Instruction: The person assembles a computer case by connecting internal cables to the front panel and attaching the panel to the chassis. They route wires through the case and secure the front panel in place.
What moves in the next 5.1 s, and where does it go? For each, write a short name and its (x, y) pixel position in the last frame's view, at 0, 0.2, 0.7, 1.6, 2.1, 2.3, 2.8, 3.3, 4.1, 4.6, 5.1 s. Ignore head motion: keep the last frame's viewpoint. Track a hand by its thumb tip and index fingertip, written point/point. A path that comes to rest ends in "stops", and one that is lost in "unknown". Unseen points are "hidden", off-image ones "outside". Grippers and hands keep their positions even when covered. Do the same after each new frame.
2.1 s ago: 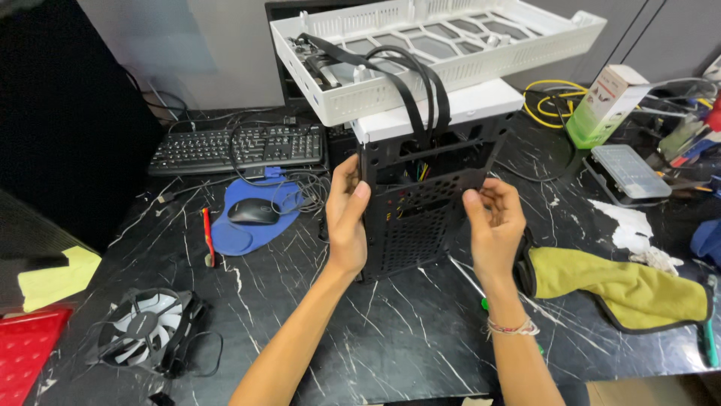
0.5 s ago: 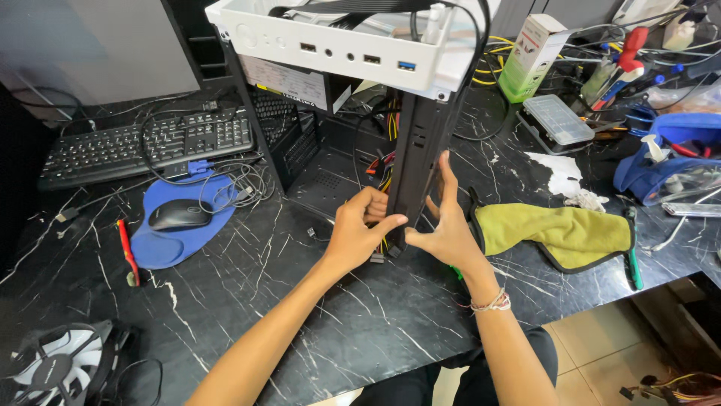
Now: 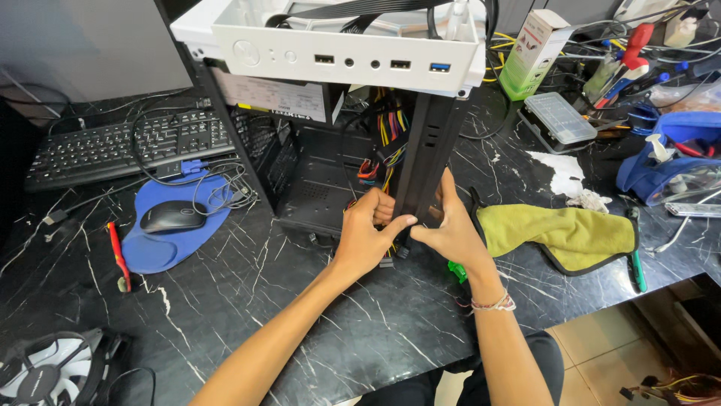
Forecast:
black computer case with white top: (344, 141) (343, 141) (342, 143) (347, 134) (362, 131) (360, 130) (362, 123) (362, 123) (344, 145) (324, 141) (326, 149)
white front panel: (351, 34) (351, 34) (351, 34) (351, 34) (351, 34) outside outside outside outside stops
black front panel cables: (479, 17) (479, 17) (479, 17) (479, 17) (479, 17) (479, 17) (479, 17) (479, 17) outside outside hidden
left hand: (414, 224)/(396, 214) (414, 224)/(396, 216) (409, 228)/(395, 221) (399, 210)/(392, 183) (345, 95)/outside (341, 79)/(327, 19) (330, 73)/(317, 39) (460, 167)/(459, 162) (443, 182)/(457, 160) (409, 189)/(424, 164) (448, 162)/(458, 127)
right hand: (412, 237)/(434, 160) (413, 233)/(433, 166) (410, 233)/(430, 174) (426, 226)/(438, 164) (427, 216)/(432, 169) (427, 217)/(431, 170) (494, 77)/(488, 39) (489, 63)/(492, 32) (457, 77)/(484, 38) (455, 96)/(468, 56) (514, 71)/(508, 52)

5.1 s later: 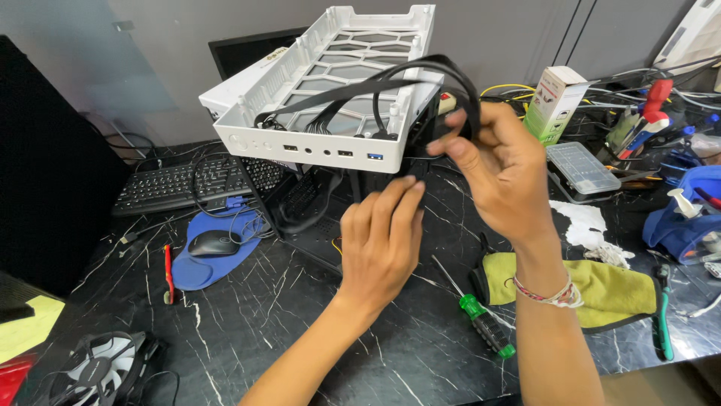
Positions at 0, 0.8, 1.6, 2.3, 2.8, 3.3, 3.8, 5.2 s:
black front panel cables: (456, 90) (469, 113) (492, 135) (504, 156) (505, 176) (514, 165) (513, 149) (470, 124)
left hand: (415, 212)/(418, 186) (465, 189)/(453, 188) (448, 223)/(448, 182) (431, 204)/(442, 176) (438, 205)/(441, 173) (433, 190)/(427, 144) (445, 184)/(454, 132) (331, 206)/(329, 190)
right hand: (451, 146)/(451, 130) (443, 204)/(446, 154) (462, 208)/(446, 197) (457, 258)/(493, 192) (457, 214)/(441, 212) (469, 199)/(459, 200) (489, 182)/(483, 183) (421, 185)/(448, 150)

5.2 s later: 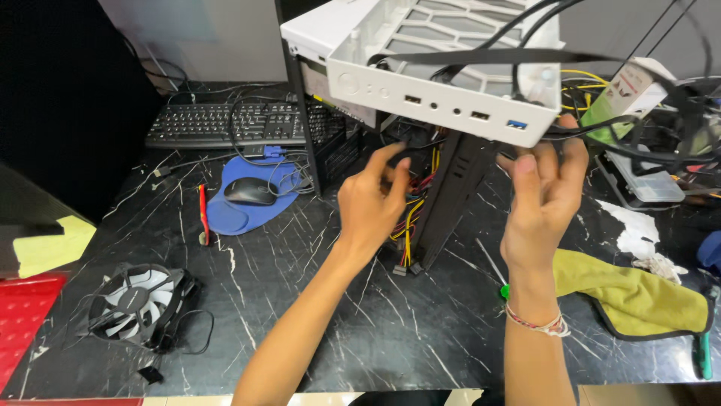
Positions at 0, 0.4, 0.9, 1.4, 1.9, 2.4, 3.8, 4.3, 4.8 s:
black front panel cables: (620, 101) (588, 79) (603, 87) (624, 73) (651, 87) (668, 138) (697, 168) (668, 171) (649, 166)
left hand: (406, 170)/(405, 154) (396, 166)/(397, 157) (409, 171)/(414, 163) (428, 181)/(446, 171) (432, 170)/(441, 157) (529, 183)/(544, 128) (539, 203)/(532, 147) (549, 147)/(572, 129) (552, 180)/(561, 151)
right hand: (528, 163)/(565, 129) (408, 221)/(416, 203) (464, 217)/(463, 207) (559, 100)/(558, 91) (568, 103)/(576, 92) (651, 179)/(635, 158) (642, 188)/(591, 185) (616, 184)/(571, 187) (586, 177)/(569, 199)

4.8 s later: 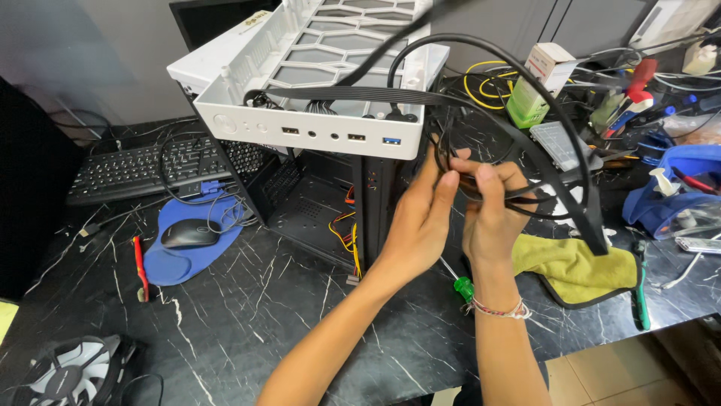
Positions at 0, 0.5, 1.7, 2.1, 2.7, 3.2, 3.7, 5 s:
white front panel: (327, 77) (327, 77) (327, 77) (327, 77) (327, 77) (327, 77) (327, 77) (432, 66)
black front panel cables: (535, 152) (549, 144) (563, 139) (588, 146) (535, 151) (515, 157) (484, 130) (680, 205)
left hand: (453, 180)/(460, 150) (347, 186)/(366, 214) (342, 151)/(351, 178) (342, 157)/(339, 166) (455, 197)/(449, 188) (469, 224)/(459, 228) (453, 243)/(439, 231) (387, 222)/(366, 189)
right hand: (489, 169)/(481, 192) (507, 166)/(482, 196) (554, 162)/(526, 186) (580, 182)/(565, 213) (539, 203)/(546, 238) (511, 207)/(513, 236) (488, 215)/(534, 187) (524, 222)/(552, 194)

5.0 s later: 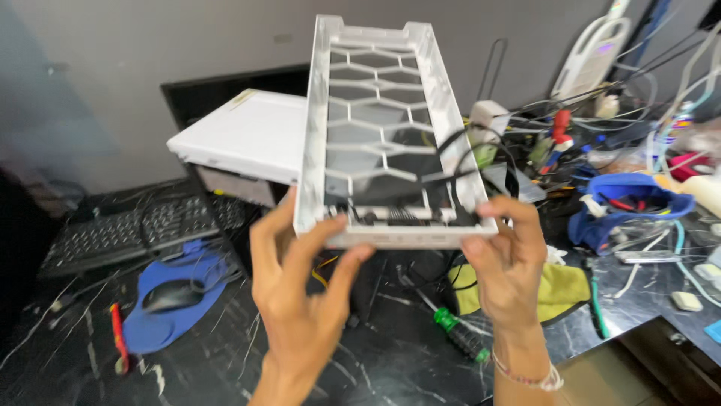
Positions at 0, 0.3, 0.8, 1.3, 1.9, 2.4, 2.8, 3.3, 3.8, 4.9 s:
white front panel: (383, 135) (458, 162) (543, 214) (513, 258) (502, 248) (503, 241) (504, 240) (501, 236) (494, 235) (489, 234)
yellow-green cloth: (546, 288) (546, 288) (546, 288) (546, 288) (546, 288) (536, 271) (547, 268) (487, 270) (519, 274) (532, 223)
left hand: (361, 253)/(342, 228) (435, 284)/(440, 264) (514, 330)/(536, 319) (515, 357)/(522, 348) (493, 330)/(495, 310) (510, 319)/(501, 292) (497, 300)/(495, 288) (537, 309)/(539, 297) (540, 328)/(539, 320) (503, 258)/(513, 257)
right hand: (468, 245)/(484, 221) (560, 278)/(570, 261) (629, 318)/(645, 314) (605, 330)/(612, 321) (576, 300)/(578, 286) (587, 266)/(583, 262) (585, 262)/(581, 257) (567, 280)/(572, 250) (550, 285)/(566, 274) (544, 302)/(557, 293)

